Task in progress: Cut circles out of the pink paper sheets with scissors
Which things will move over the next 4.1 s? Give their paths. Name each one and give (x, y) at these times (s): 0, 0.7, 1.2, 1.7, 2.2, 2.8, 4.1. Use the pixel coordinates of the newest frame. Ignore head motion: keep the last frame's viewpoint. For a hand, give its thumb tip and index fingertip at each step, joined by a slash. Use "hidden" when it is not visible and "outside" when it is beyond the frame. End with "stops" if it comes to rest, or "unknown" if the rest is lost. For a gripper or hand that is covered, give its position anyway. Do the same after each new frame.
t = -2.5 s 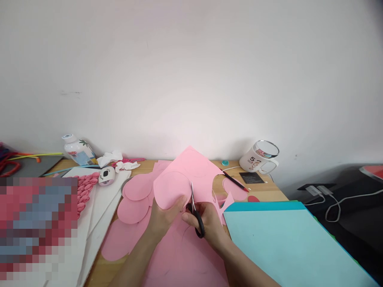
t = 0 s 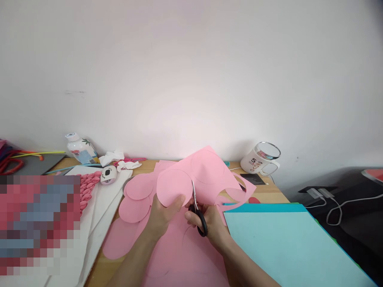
pink paper sheet with cut edges: (208, 173) (216, 182) (217, 182) (216, 182) (216, 184) (216, 188) (215, 194)
left hand: (183, 196)/(181, 199) (187, 196)/(187, 195) (188, 198)/(187, 191) (187, 199)/(185, 189) (185, 196)/(185, 196) (182, 194)/(179, 198) (185, 196)/(182, 189)

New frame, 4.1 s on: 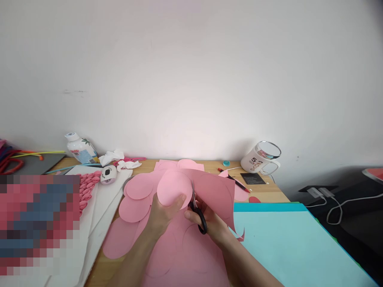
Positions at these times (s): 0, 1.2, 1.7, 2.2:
pink paper sheet with cut edges: (215, 193) (214, 195) (212, 199) (216, 202)

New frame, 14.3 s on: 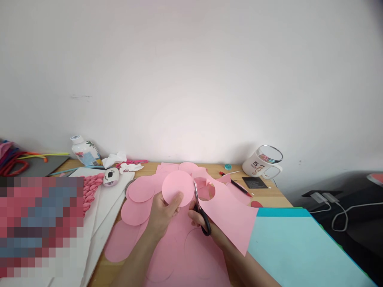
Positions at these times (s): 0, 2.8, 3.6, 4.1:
black-handled scissors: (200, 212) hidden (202, 211) (206, 205)
pink paper sheet with cut edges: (231, 214) (235, 220) (237, 223) (245, 231)

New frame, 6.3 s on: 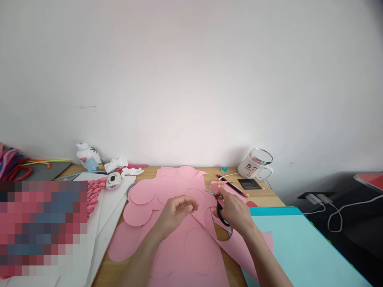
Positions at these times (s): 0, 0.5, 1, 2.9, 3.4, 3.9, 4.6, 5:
black-handled scissors: (220, 207) (221, 191) (228, 195) (198, 214) stops
pink paper sheet with cut edges: (235, 243) (217, 234) (196, 195) (173, 186) stops
left hand: (195, 206)/(200, 207) (192, 205)/(196, 207) (186, 200)/(203, 207) (179, 189)/(178, 191) (183, 194)/(173, 182) (187, 197)/(179, 187) (187, 198)/(185, 192) (187, 200)/(185, 193)
right hand: (223, 208)/(218, 199) (220, 193)/(219, 190) (222, 183)/(226, 180) (189, 219)/(187, 216) (188, 214)/(192, 216) stops

